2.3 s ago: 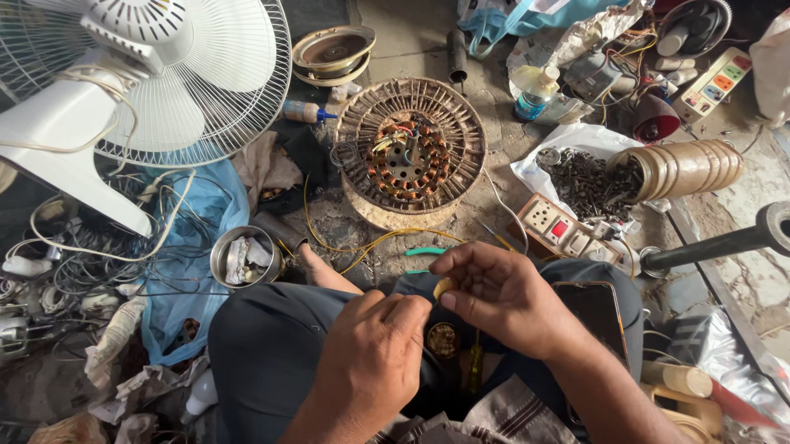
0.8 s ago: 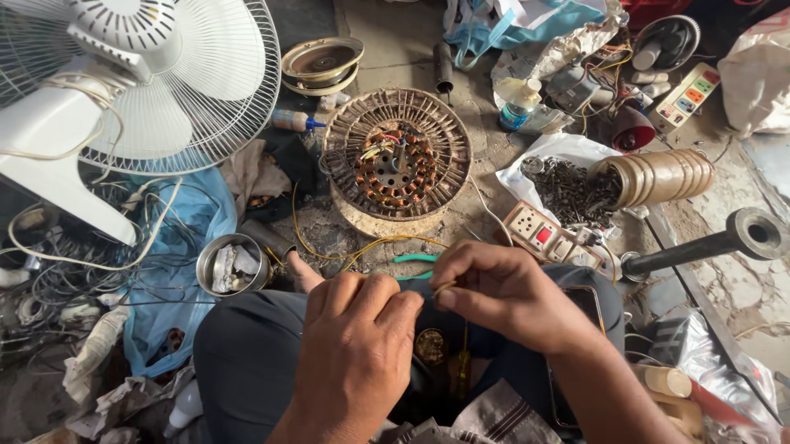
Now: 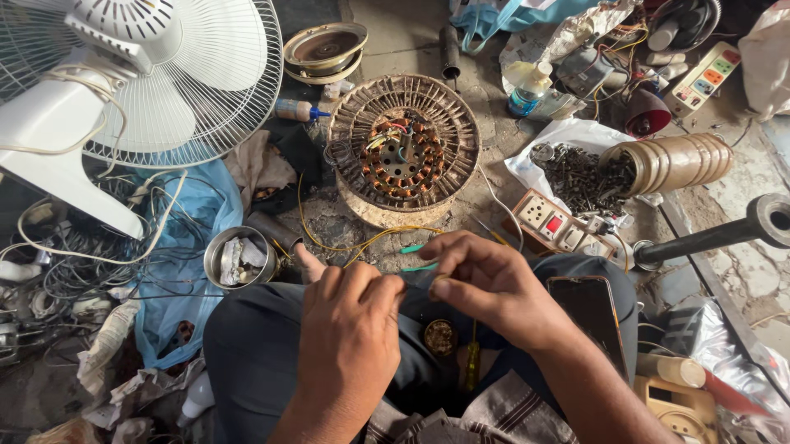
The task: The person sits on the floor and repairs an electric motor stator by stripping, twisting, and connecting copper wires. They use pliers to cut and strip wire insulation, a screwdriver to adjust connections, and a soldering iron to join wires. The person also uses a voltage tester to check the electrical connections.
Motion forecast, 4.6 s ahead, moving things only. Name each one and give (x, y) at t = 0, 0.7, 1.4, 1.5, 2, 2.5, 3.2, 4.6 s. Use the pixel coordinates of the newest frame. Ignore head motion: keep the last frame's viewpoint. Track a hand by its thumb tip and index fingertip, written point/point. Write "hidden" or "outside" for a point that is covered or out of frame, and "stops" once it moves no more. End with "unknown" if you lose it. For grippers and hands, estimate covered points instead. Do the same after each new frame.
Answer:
short wire with stripped copper end: (417, 285) (426, 281) (420, 274) (416, 270) (387, 270) (434, 262) (446, 260) (433, 273)
small yellowish sandpaper piece: hidden hidden (447, 263) (428, 261) (521, 202) (456, 258) (458, 256) hidden
left hand: (400, 296)/(395, 287) (397, 306)/(398, 285) (395, 298)/(398, 280) (401, 298)/(400, 276) (359, 276)/(364, 269) (416, 264)/(412, 259) (422, 281)/(421, 275) (420, 294)/(421, 272)
right hand: (445, 286)/(446, 276) (471, 285)/(465, 275) (456, 272)/(450, 259) (435, 275)/(427, 256) (515, 209)/(513, 195) (473, 267)/(475, 259) (453, 270)/(458, 248) (448, 272)/(429, 276)

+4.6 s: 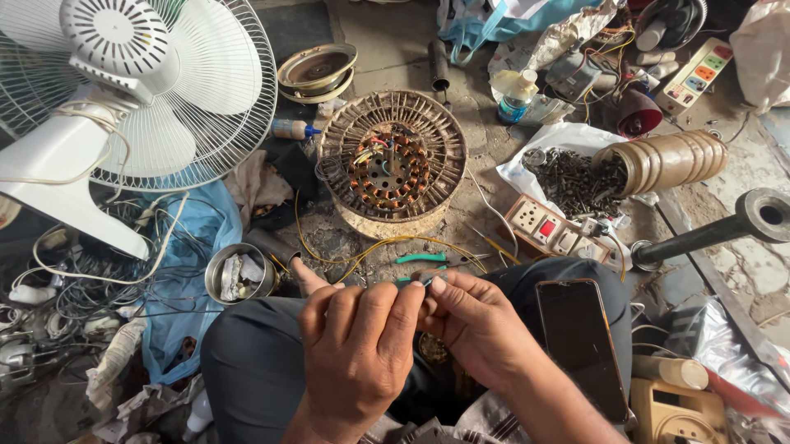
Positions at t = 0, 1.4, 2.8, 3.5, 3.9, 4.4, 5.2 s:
short wire with stripped copper end: (426, 282) (391, 301) (422, 316) (422, 307) (429, 301) (384, 273) (454, 290)
left hand: (411, 303)/(412, 282) (381, 318)/(374, 315) (408, 321)/(403, 323) (407, 321)/(399, 323) (414, 315)/(408, 311) (387, 285)/(397, 261) (449, 305)/(450, 287)
right hand: (443, 281)/(425, 285) (569, 196)/(561, 197) (446, 295)/(441, 273) (510, 224)/(507, 212) (454, 290)/(450, 272) (426, 320)/(424, 307) (468, 302)/(469, 262)

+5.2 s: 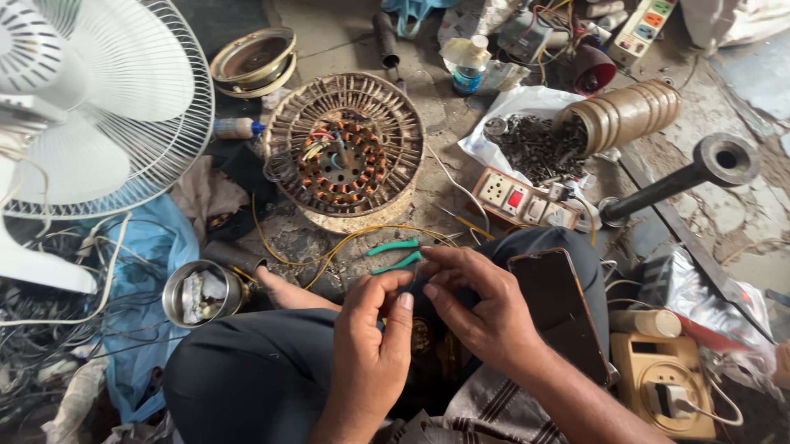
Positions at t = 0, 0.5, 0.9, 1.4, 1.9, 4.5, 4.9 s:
short wire with stripped copper end: (412, 280) (413, 278) (407, 280) (407, 296) (387, 268) hidden (351, 278)
left hand: (408, 296)/(408, 278) (405, 296)/(411, 280) (403, 295)/(410, 286) (395, 299)/(398, 288) (387, 279)/(374, 276) (356, 294)/(356, 261) (335, 295)/(333, 287)
right hand: (429, 289)/(424, 248) (429, 281)/(421, 254) (420, 275)/(417, 279) (420, 293)/(423, 300) (397, 283)/(402, 272) unknown

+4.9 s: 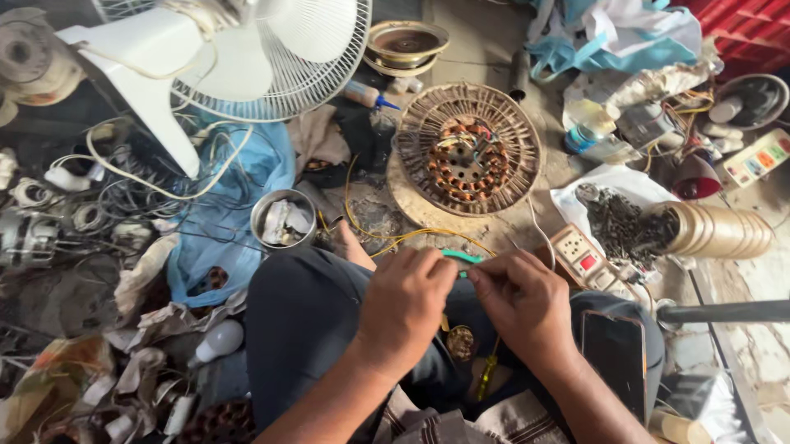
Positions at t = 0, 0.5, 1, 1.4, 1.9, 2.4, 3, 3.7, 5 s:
short wire with stripped copper end: (463, 271) (481, 277) (484, 272) (489, 275) (480, 272) (489, 271) (462, 272) (480, 275) (409, 191)
left hand: (450, 281)/(451, 273) (470, 280)/(476, 278) (469, 273)/(479, 274) (483, 280)/(488, 268) (470, 263)/(468, 265) (485, 266)/(488, 266) (448, 267)/(454, 267) (464, 280)/(467, 281) (410, 197)/(410, 198)
right hand: (476, 277)/(482, 273) (494, 266)/(485, 282) (511, 266)/(504, 262) (498, 276)/(502, 263) (493, 280)/(490, 283) (499, 278)/(491, 282) (482, 279)/(476, 286) (498, 281)/(489, 272) (519, 267)/(513, 264)

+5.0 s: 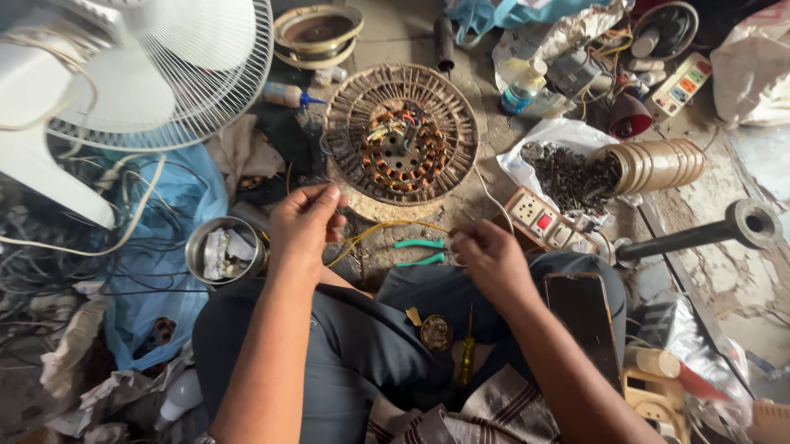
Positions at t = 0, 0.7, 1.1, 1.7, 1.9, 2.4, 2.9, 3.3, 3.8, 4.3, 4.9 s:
green-handled long-nose pliers: (437, 252) (437, 252) (437, 252) (437, 252) (437, 252) (437, 252) (429, 247) (474, 353) (476, 319) (435, 317) (416, 283)
short wire with stripped copper end: (336, 183) (398, 207) (352, 196) (321, 172) (298, 163) (323, 159) (315, 163) (333, 203) (370, 223) (370, 233) (383, 252)
left hand: (337, 188)/(339, 190) (395, 212)/(391, 204) (345, 196)/(341, 189) (314, 174)/(303, 175) (298, 173)/(290, 172) (316, 172)/(306, 170) (312, 177)/(301, 179) (330, 215)/(320, 214) (366, 235)/(356, 241) (363, 243)/(352, 242) (371, 266)/(365, 254)
right hand: (463, 238)/(458, 236) (445, 263)/(440, 251) (441, 249)/(444, 230) (445, 246)/(441, 234) (447, 247)/(438, 225) (439, 249)/(438, 235) (459, 250)/(460, 237) (502, 297)/(470, 312) (485, 360)/(458, 337) (465, 365)/(416, 344) (439, 333)/(403, 330)

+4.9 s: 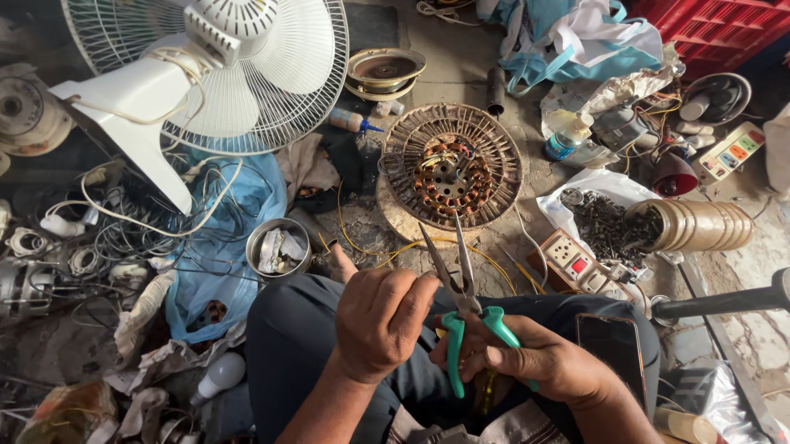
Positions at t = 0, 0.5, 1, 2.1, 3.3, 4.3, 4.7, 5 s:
green-handled long-nose pliers: (469, 308) (473, 302) (481, 292) (456, 322) (452, 347) (509, 256) (515, 263) (516, 270)
short wire with stripped copper end: (444, 274) (442, 270) hidden hidden (422, 252) (459, 282) (457, 284) (452, 274)
left hand: (431, 286)/(430, 274) (448, 294)/(429, 270) (457, 294)/(449, 266) (451, 293)/(445, 290) (415, 257)/(411, 262) (451, 279)/(444, 282) (449, 280)/(445, 283) (445, 271)/(439, 275)
right hand: (491, 357)/(450, 353) (489, 335)/(441, 320) (485, 323)/(454, 326) (453, 345)/(434, 348) (456, 381)/(437, 360) (464, 290)/(473, 272) (466, 290)/(480, 269) (494, 282)/(485, 277)

